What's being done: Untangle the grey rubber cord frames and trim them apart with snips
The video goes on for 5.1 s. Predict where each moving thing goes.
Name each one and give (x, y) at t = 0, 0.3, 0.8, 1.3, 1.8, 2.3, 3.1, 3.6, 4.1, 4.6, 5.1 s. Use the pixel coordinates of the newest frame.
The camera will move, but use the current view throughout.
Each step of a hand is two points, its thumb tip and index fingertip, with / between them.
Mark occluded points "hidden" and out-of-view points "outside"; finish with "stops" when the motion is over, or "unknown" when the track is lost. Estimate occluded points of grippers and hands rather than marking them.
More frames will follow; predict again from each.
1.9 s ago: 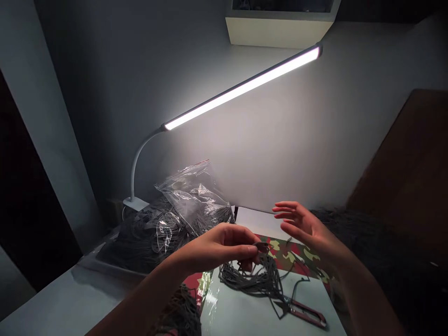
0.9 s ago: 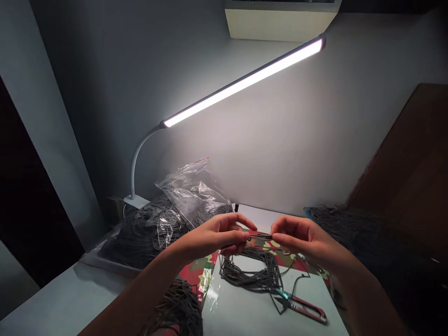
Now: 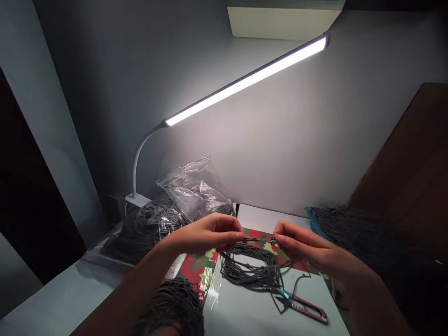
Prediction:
grey rubber cord frame: (259, 241) (259, 241) (260, 241) (257, 243) (237, 272) (242, 265) (264, 257) (258, 267) (253, 276) (267, 279) (260, 267)
left hand: (248, 236)/(242, 246) (249, 234)/(243, 246) (249, 233)/(242, 248) (249, 230)/(245, 246) (255, 242)/(256, 256) (254, 237)/(258, 251) (253, 266)/(250, 265) (253, 260)/(253, 263) (253, 255)/(255, 260) (260, 262)/(260, 257) (256, 239)/(263, 240)
right hand: (277, 233)/(284, 250) (278, 232)/(288, 251) (279, 234)/(291, 251) (273, 236)/(279, 252) (255, 268)/(249, 254) (282, 251)/(287, 244) (303, 240)/(308, 235) (292, 296)/(265, 275) (288, 278)/(279, 271) (274, 264)/(268, 261) (266, 252)/(263, 261)

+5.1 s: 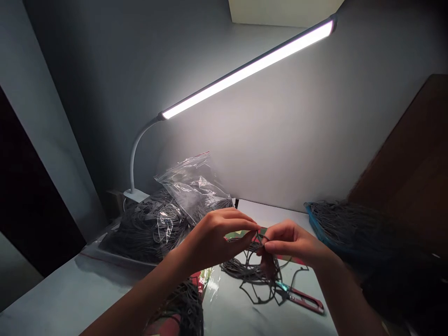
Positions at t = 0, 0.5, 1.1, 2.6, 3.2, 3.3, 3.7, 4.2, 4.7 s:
grey rubber cord frame: (259, 261) (254, 247) (252, 240) (255, 239) (251, 237) (251, 237) (246, 240) (246, 263) (242, 231)
left hand: (255, 234)/(262, 235) (248, 228)/(250, 231) (244, 226)/(244, 230) (251, 228)/(253, 226) (243, 223)/(245, 224) (244, 224)/(246, 224) (247, 223)/(247, 218) (253, 259)/(256, 234) (237, 218)/(241, 214)
right hand: (265, 247)/(262, 256) (262, 234)/(261, 237) (262, 238)/(262, 234) (257, 231)/(258, 223) (255, 233)/(255, 226) (254, 235)/(253, 226) (242, 246)/(245, 229) (246, 247)/(250, 242) (256, 255)/(254, 244)

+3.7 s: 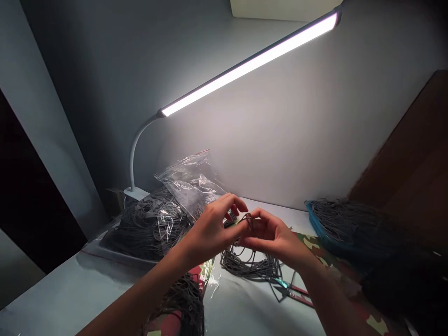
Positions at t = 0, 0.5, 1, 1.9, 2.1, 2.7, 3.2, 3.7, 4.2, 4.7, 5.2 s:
grey rubber cord frame: (246, 238) (247, 260) (243, 229) (250, 280) (249, 277) (156, 313) (169, 290) hidden hidden hidden hidden
left hand: (248, 221)/(248, 216) (254, 257)/(257, 232) (238, 216)/(241, 211) (268, 256)/(251, 277) (260, 232)/(237, 255) (128, 335)/outside (154, 302)/(144, 299) (185, 295)/(184, 275) (227, 285)/(226, 284) (234, 289)/(237, 287) (238, 293)/(240, 286)
right hand: (243, 243)/(246, 227) (247, 245)/(251, 240) (256, 253)/(255, 242) (253, 255)/(252, 246) (252, 262)/(249, 244) outside/(192, 329) (193, 313)/(193, 281) (229, 260)/(229, 254) unknown

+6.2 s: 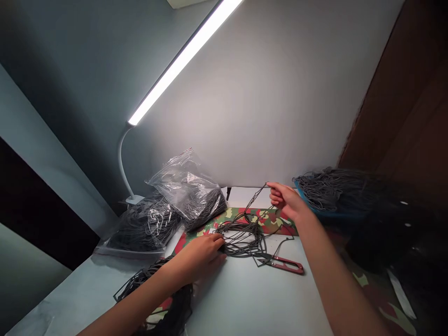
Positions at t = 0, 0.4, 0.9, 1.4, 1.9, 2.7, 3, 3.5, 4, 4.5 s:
grey rubber cord frame: (251, 204) (290, 202) (243, 207) (244, 304) (249, 304) (237, 300) (240, 314) (247, 319) (246, 314) (243, 305)
left hand: (224, 255)/(226, 252) (224, 255)/(226, 253) (219, 223)/(229, 220) (243, 281)/(237, 297) (242, 300)/(236, 308) (217, 266)/(207, 278) (232, 283)/(232, 271) (249, 317)/(249, 335) (241, 290)/(231, 321) (236, 281)/(226, 303)
right hand: (265, 179)/(262, 179) (326, 159)/(317, 165) (253, 194)/(258, 200) (253, 305)/(253, 295) (261, 297)/(261, 302) (262, 311)/(263, 310) (260, 334)/(262, 331) (253, 330)/(255, 328) (255, 324)/(256, 326) (258, 308)/(257, 320)

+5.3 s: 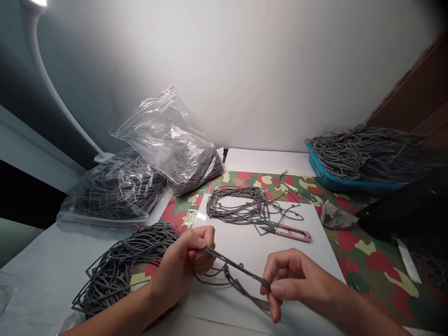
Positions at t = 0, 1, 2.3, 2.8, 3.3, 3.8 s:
grey rubber cord frame: (237, 274) (254, 288) (242, 275) (243, 287) (251, 301) (247, 268)
left hand: (208, 241)/(192, 254) (249, 289)/(246, 311) (218, 238)/(193, 261) (223, 256)/(205, 260) (235, 295)/(230, 304) (214, 241)/(207, 254)
right hand: (271, 293)/(265, 295) (260, 296)/(262, 298) (267, 263)/(281, 300) (266, 262)/(288, 310) (268, 264)/(271, 330) (277, 280)/(276, 275)

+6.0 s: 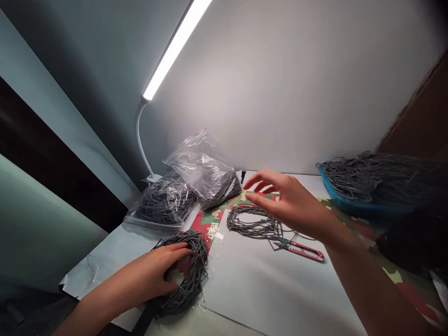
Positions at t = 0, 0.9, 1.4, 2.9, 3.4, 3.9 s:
left hand: (165, 279)/(191, 260) (209, 251)/(204, 263) (219, 248)/(220, 253) unknown
right hand: (248, 194)/(245, 194) (234, 231)/(234, 221) (232, 251)/(234, 248) (228, 244)/(232, 238) (229, 228)/(231, 227) (228, 229)/(229, 228)

